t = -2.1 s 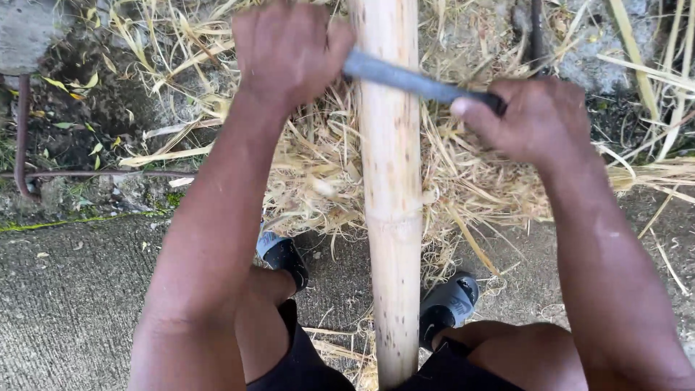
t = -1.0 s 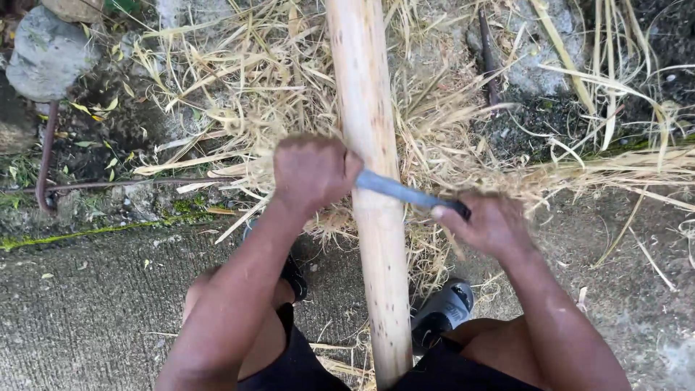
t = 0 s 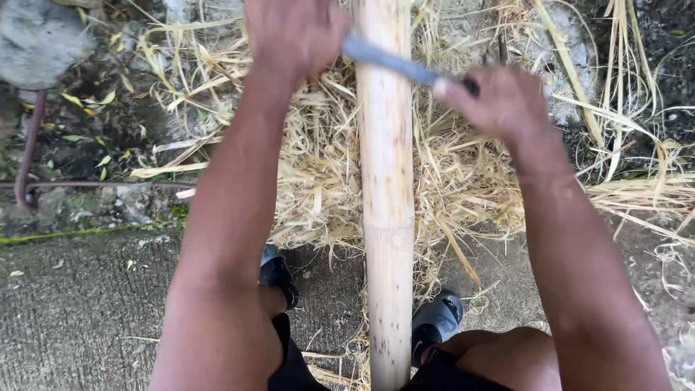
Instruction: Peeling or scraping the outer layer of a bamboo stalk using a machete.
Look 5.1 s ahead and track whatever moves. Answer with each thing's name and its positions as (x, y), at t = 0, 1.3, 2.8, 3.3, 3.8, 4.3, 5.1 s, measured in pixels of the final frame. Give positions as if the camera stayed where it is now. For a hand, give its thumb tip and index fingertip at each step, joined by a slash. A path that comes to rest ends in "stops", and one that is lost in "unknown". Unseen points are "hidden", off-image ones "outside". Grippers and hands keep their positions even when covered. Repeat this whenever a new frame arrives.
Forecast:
machete with black handle: (391, 62) hidden (401, 24) (393, 221) (389, 191) (383, 224) (381, 210)
left hand: (336, 10)/(320, 28) (318, 10)/(303, 31) outside/(338, 6) (352, 171)/(332, 192) (355, 148)/(331, 166) (352, 173)/(328, 189) (358, 164)/(332, 180)
right hand: (440, 85)/(479, 102) (456, 30)/(487, 19) (453, 61)/(494, 80) (432, 244)/(459, 254) (424, 230)/(449, 245) (417, 250)/(439, 267) (411, 241)/(427, 258)

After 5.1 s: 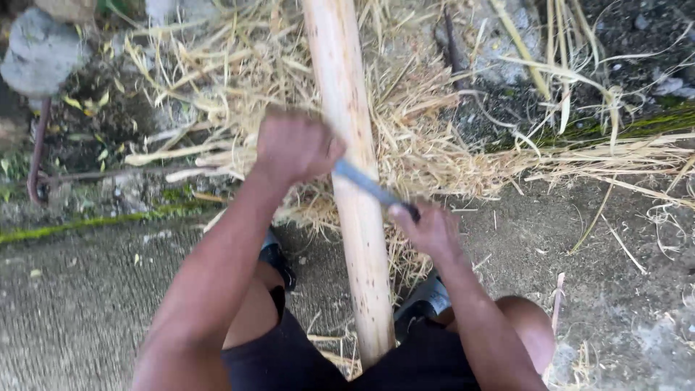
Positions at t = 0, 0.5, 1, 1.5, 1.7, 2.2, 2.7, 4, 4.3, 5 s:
machete with black handle: (362, 180) (360, 188) (359, 186) (376, 149) (375, 141) (442, 95) (482, 77) (480, 45) stops
pale bamboo stalk: (355, 182) (355, 182) (355, 182) (355, 182) (355, 182) (369, 183) (377, 178) (384, 156) (386, 155) (390, 154)
left hand: (334, 134)/(311, 150) (334, 147)/(308, 161) (332, 141)/(308, 155) (350, 98)/(333, 111) (348, 129)/(334, 95) (371, 169)/(335, 141) (394, 170)/(340, 126) (399, 156)/(342, 119) stops
right hand: (394, 210)/(412, 228) (394, 220)/(412, 235) (395, 214)/(417, 228) (403, 185)/(422, 198) (407, 186)/(420, 204) (447, 176)/(441, 187) (510, 138)/(535, 116) outside outside outside

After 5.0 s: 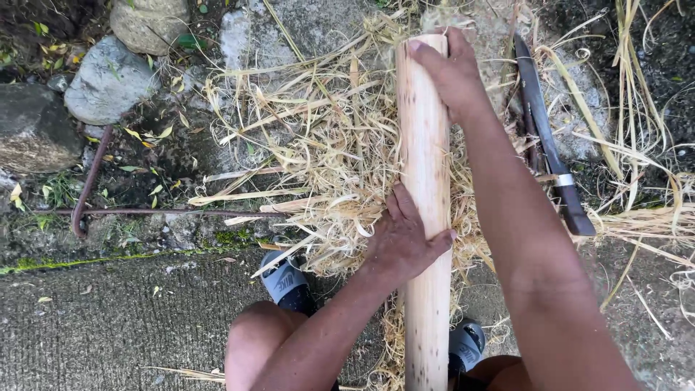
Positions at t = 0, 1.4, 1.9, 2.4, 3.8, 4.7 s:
machete with black handle: (547, 139) (438, 247) (412, 123) (401, 51) hidden (442, 58)
pale bamboo stalk: (427, 217) (404, 242) (404, 242) (404, 242) (404, 242) (421, 233)
left hand: (453, 231)/(393, 183) (377, 214)/(351, 208) (335, 95)/(315, 110) (326, 33)/(309, 49) outside/(330, 4) (451, 237)/(406, 190)
right hand: (418, 41)/(432, 22) (516, 266)/(529, 257) (491, 128)/(503, 133) (484, 63)/(493, 55) (517, 48)/(529, 33) (479, 109)/(484, 112)

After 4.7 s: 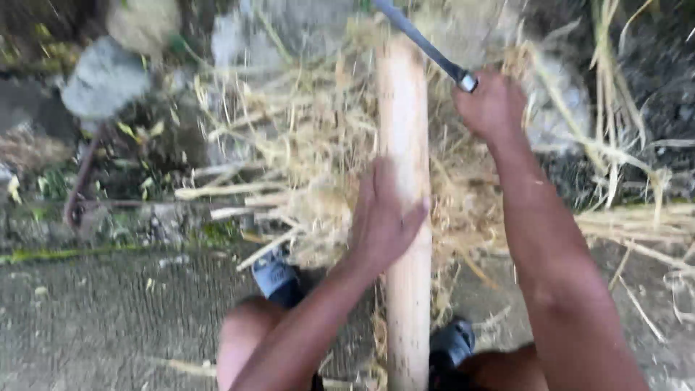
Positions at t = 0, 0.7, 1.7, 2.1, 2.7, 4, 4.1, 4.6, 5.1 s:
machete with black handle: (421, 43) (390, 72) (475, 122) (480, 130) (450, 115) (438, 150) (417, 159) (428, 203) (455, 191)
pale bamboo stalk: (408, 217) (411, 212) (385, 221) (383, 231) (401, 230) (409, 221) (407, 232) (396, 237) (412, 227)
left hand: (429, 210)/(386, 167) (425, 178)/(386, 144) (396, 340)/(398, 322) (411, 325)/(382, 302) (418, 323)/(392, 294) (439, 284)/(403, 262) (440, 296)/(399, 271) (432, 298)/(400, 273) (453, 296)/(413, 267)
right hand: (458, 92)/(464, 95) (470, 104)/(479, 102) (471, 204)/(476, 211) (464, 198)/(472, 202) (465, 184)/(475, 189) (471, 221)/(484, 230) (467, 230)/(484, 236) (487, 256)/(496, 269) (493, 258)/(506, 268)

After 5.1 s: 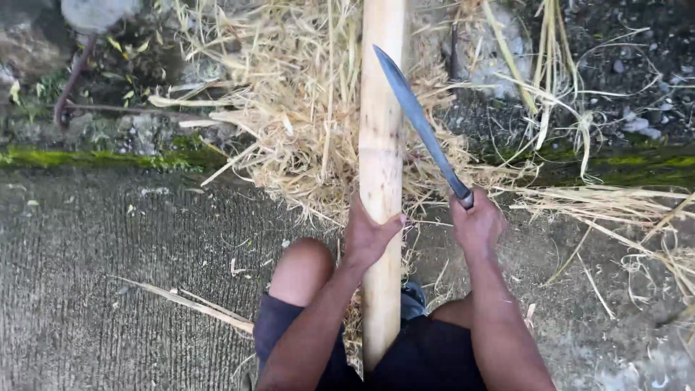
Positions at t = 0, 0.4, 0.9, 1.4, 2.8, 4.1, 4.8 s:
machete with black handle: (421, 125) (406, 124) (425, 115) (337, 113) (337, 146) (348, 137) (349, 148)
pale bamboo stalk: (380, 163) (379, 166) (373, 166) (351, 166) (359, 144) stops
left hand: (403, 218)/(371, 191) (406, 225)/(368, 200) (389, 223)/(351, 191) (361, 214)/(339, 183) (308, 108)/(284, 119) (324, 89)/(302, 106) (325, 114)/(306, 127)
right hand: (452, 193)/(464, 204) (436, 195)/(448, 209) (439, 191)/(448, 203) (396, 174)/(411, 165) (395, 157)/(402, 176) (401, 160)/(409, 173) (401, 174)/(407, 187)

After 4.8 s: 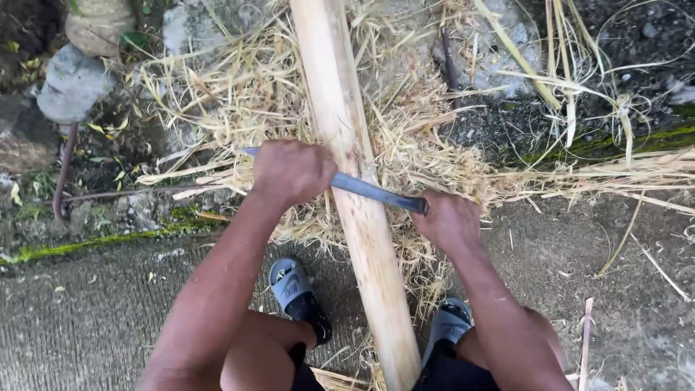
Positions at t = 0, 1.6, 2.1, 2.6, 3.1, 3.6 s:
machete with black handle: (356, 186) hidden hidden (329, 38) (357, 188) (353, 122)

